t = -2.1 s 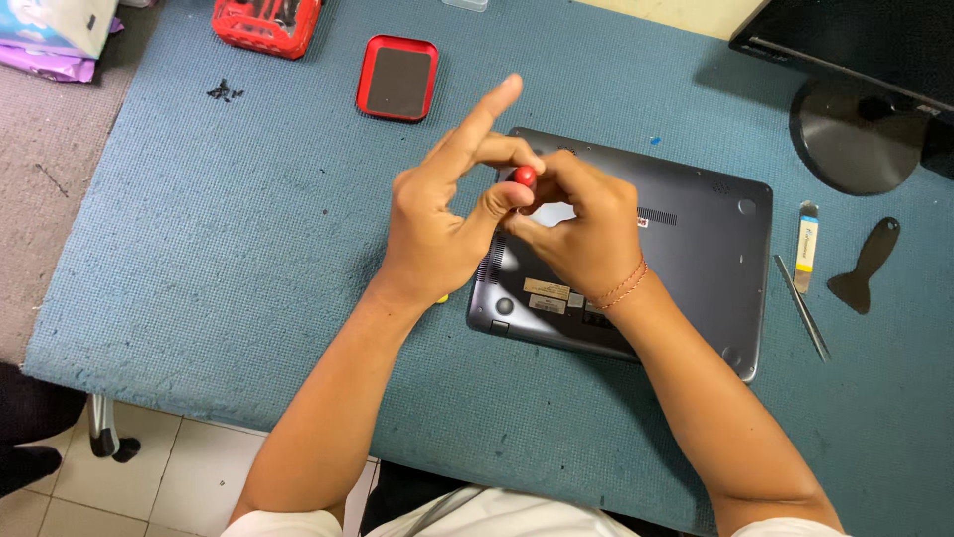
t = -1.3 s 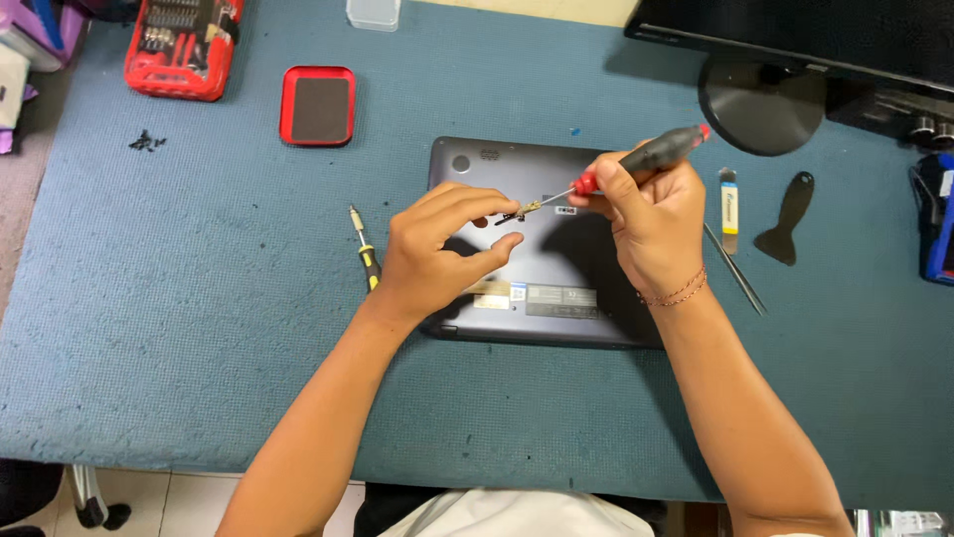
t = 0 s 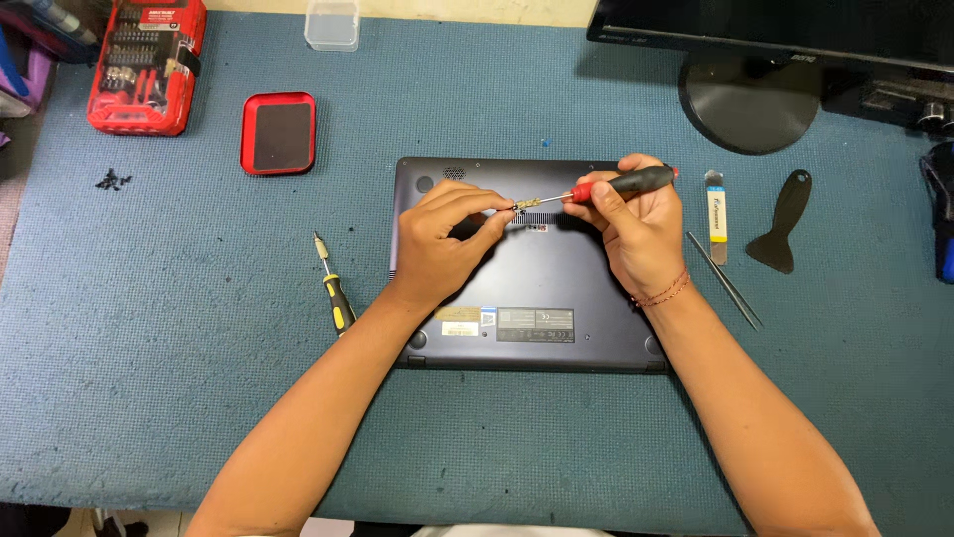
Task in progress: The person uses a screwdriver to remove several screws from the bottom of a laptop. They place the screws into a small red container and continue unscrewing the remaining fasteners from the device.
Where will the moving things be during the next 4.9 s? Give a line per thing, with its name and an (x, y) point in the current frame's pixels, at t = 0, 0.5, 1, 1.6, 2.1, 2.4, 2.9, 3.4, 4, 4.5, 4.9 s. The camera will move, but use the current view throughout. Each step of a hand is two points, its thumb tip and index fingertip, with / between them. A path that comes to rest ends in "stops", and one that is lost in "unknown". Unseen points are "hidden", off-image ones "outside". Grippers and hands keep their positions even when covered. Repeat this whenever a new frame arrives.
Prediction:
red and black screwdriver: (595, 189) (609, 185) (605, 190) (608, 186) (609, 185) (594, 194) (556, 163) (579, 162) (574, 160) (572, 157) (570, 170)
left hand: (508, 206)/(509, 204) (503, 212)/(493, 216) (509, 211)/(485, 208) (517, 219)/(481, 196) (506, 228)/(498, 200) (507, 229)/(511, 209) (580, 172)/(565, 142) (593, 174)/(620, 115) (585, 155)/(609, 53) (588, 161)/(611, 72) (587, 152)/(612, 61)
right hand: (600, 184)/(619, 163) (618, 173)/(640, 161) (612, 180)/(636, 163) (615, 178)/(625, 167) (589, 191)/(612, 157) (570, 201)/(593, 169) (528, 204)/(549, 161) (543, 201)/(573, 162) (550, 201)/(575, 179) (547, 201)/(572, 164) (548, 200)/(574, 169)

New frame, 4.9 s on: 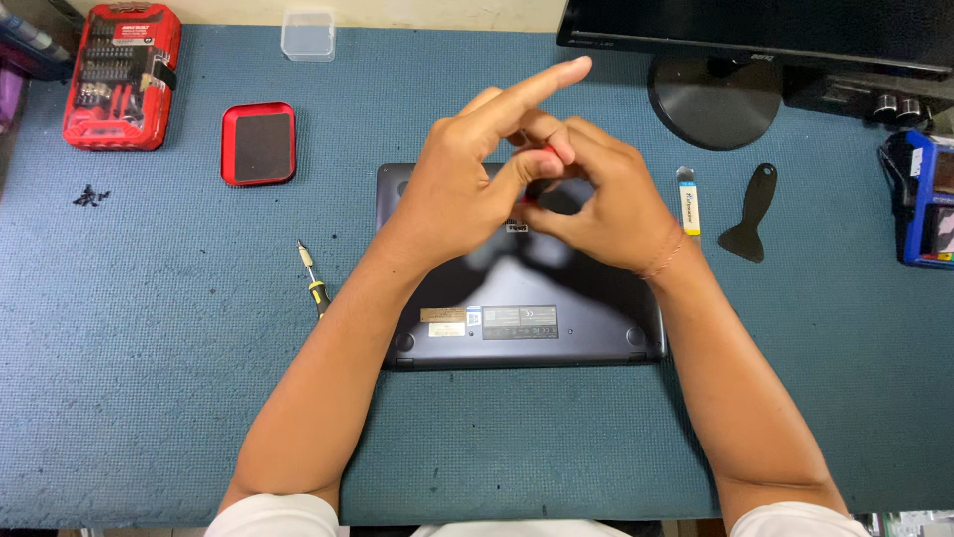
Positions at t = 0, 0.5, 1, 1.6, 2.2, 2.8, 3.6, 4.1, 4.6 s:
red and black screwdriver: (544, 172) (538, 176) (564, 141) (575, 139) (538, 163) (555, 176) (651, 91) (634, 110) (659, 99)
left hand: (558, 154)/(577, 68) (547, 149)/(567, 57) (494, 243)/(484, 170) (493, 240)/(467, 171) (494, 239)/(466, 170) (563, 178)/(559, 143) (515, 189)/(511, 179) (545, 152)/(535, 150) (545, 122)/(534, 123)
right hand: (526, 202)/(549, 171) (534, 201)/(523, 171) (556, 147)/(559, 130) (574, 133)/(567, 129) (520, 173)/(527, 162) (514, 206)/(548, 183) (642, 93)/(649, 72) (630, 117)/(644, 87) (656, 98)/(682, 76)

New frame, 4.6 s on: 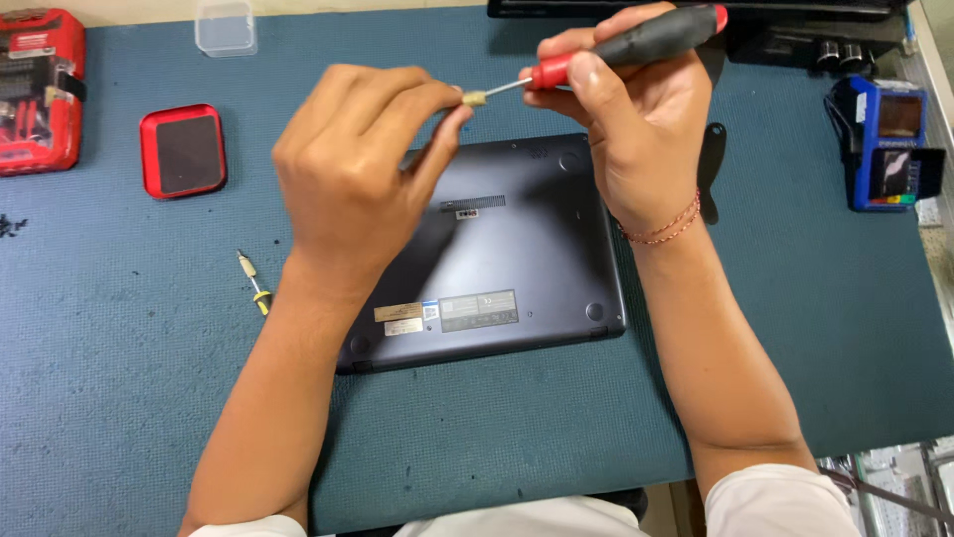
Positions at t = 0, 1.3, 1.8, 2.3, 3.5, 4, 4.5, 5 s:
red and black screwdriver: (581, 63) (591, 77) (468, 292) (457, 297) (492, 331) (537, 262) (592, 179) (536, 183)
left hand: (461, 98)/(451, 100) (423, 94)/(418, 109) unknown
right hand: (578, 61)/(603, 35) (611, 67)/(628, 41) (451, 304)/(460, 269) (441, 316)/(465, 290) (452, 321)/(480, 322) (495, 316)/(514, 325) (568, 188)/(590, 152) (524, 189)/(539, 161)

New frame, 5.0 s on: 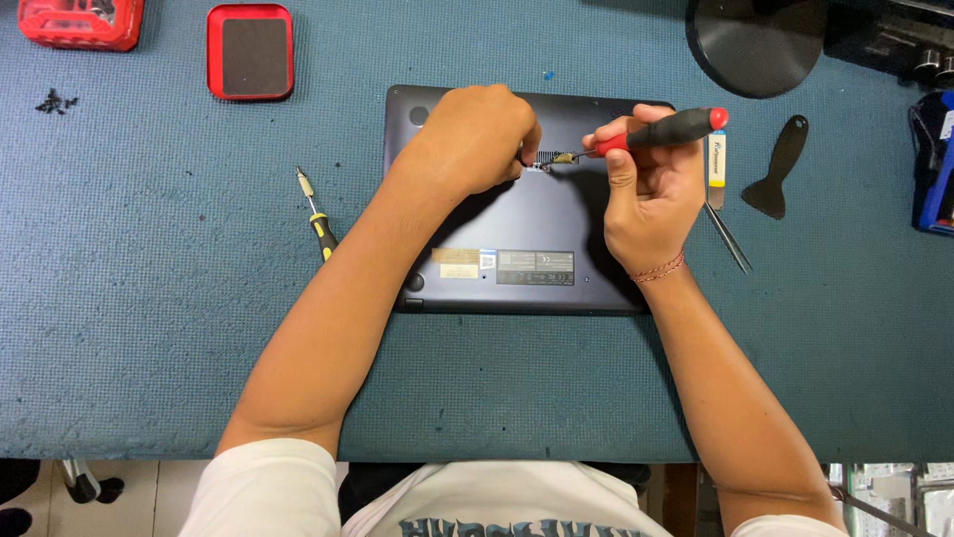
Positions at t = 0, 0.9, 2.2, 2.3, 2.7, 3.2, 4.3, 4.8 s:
red and black screwdriver: (632, 140) (638, 139) (675, 134) (670, 131) (620, 139) (606, 137) (605, 81) (607, 88)
left hand: (500, 157)/(519, 162) (525, 158)/(525, 159) (547, 156)/(545, 151) (531, 160)/(539, 146) (500, 157)/(513, 143) (501, 147)/(519, 144) (625, 91)/outside (622, 76)/outside
right hand: (618, 145)/(640, 118) (620, 143)/(642, 121) (659, 137)/(690, 120) (651, 135)/(682, 118) (604, 143)/(627, 122) (585, 144)/(609, 121) (567, 126)/(592, 107) (571, 123)/(605, 92)

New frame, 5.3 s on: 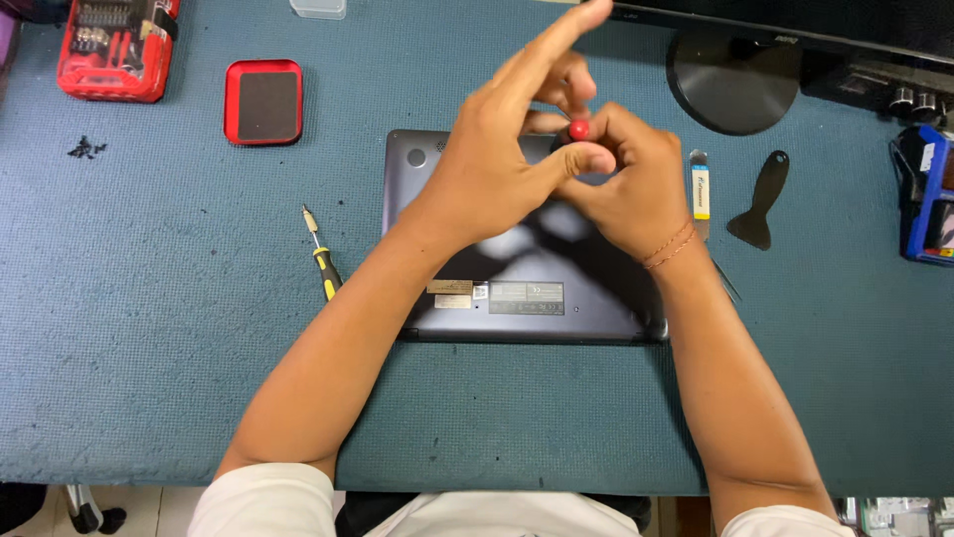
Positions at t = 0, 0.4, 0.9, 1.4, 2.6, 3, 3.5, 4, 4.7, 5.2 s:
red and black screwdriver: (572, 140) (611, 114) (766, 70) (495, 250) (503, 263) (498, 284) (477, 292) (492, 297) (618, 233) (609, 232)
left hand: (587, 130)/(603, 21) (572, 100)/(588, 8) (595, 136)/(595, 138) (482, 129)/(499, 103) (498, 288)/(508, 251) (493, 294)/(506, 237) (502, 317)/(499, 218) (484, 286)/(523, 256) (485, 302)/(498, 285) (472, 283)/(481, 275)
right hand: (555, 174)/(577, 158) (582, 133)/(594, 109) (767, 64)/(787, 38) (480, 276)/(490, 249) (494, 295)/(504, 286) (483, 302)/(508, 298) (478, 292)/(505, 286) (484, 303)/(488, 285) (619, 220)/(626, 198) (612, 223)/(620, 195)

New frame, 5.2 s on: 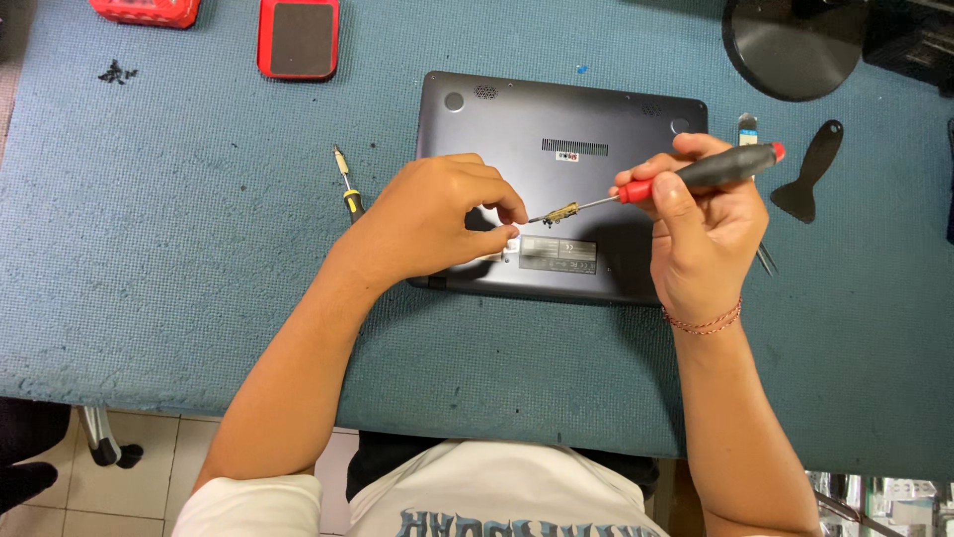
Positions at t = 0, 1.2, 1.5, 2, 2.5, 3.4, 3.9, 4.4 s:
small black screw: hidden hidden (564, 214) (541, 224) stops
left hand: (510, 234)/(519, 226) (506, 245)/(503, 244) (509, 229)/(512, 226) (536, 237)/(530, 215) (566, 212)/(566, 189) (537, 183)/(537, 188) stops
right hand: (664, 176)/(674, 148) (646, 178)/(663, 148) (683, 175)/(706, 138) (692, 159)/(702, 146) (661, 169)/(683, 174) (682, 180)/(720, 173) (685, 181)/(719, 173) (670, 196)/(707, 182)

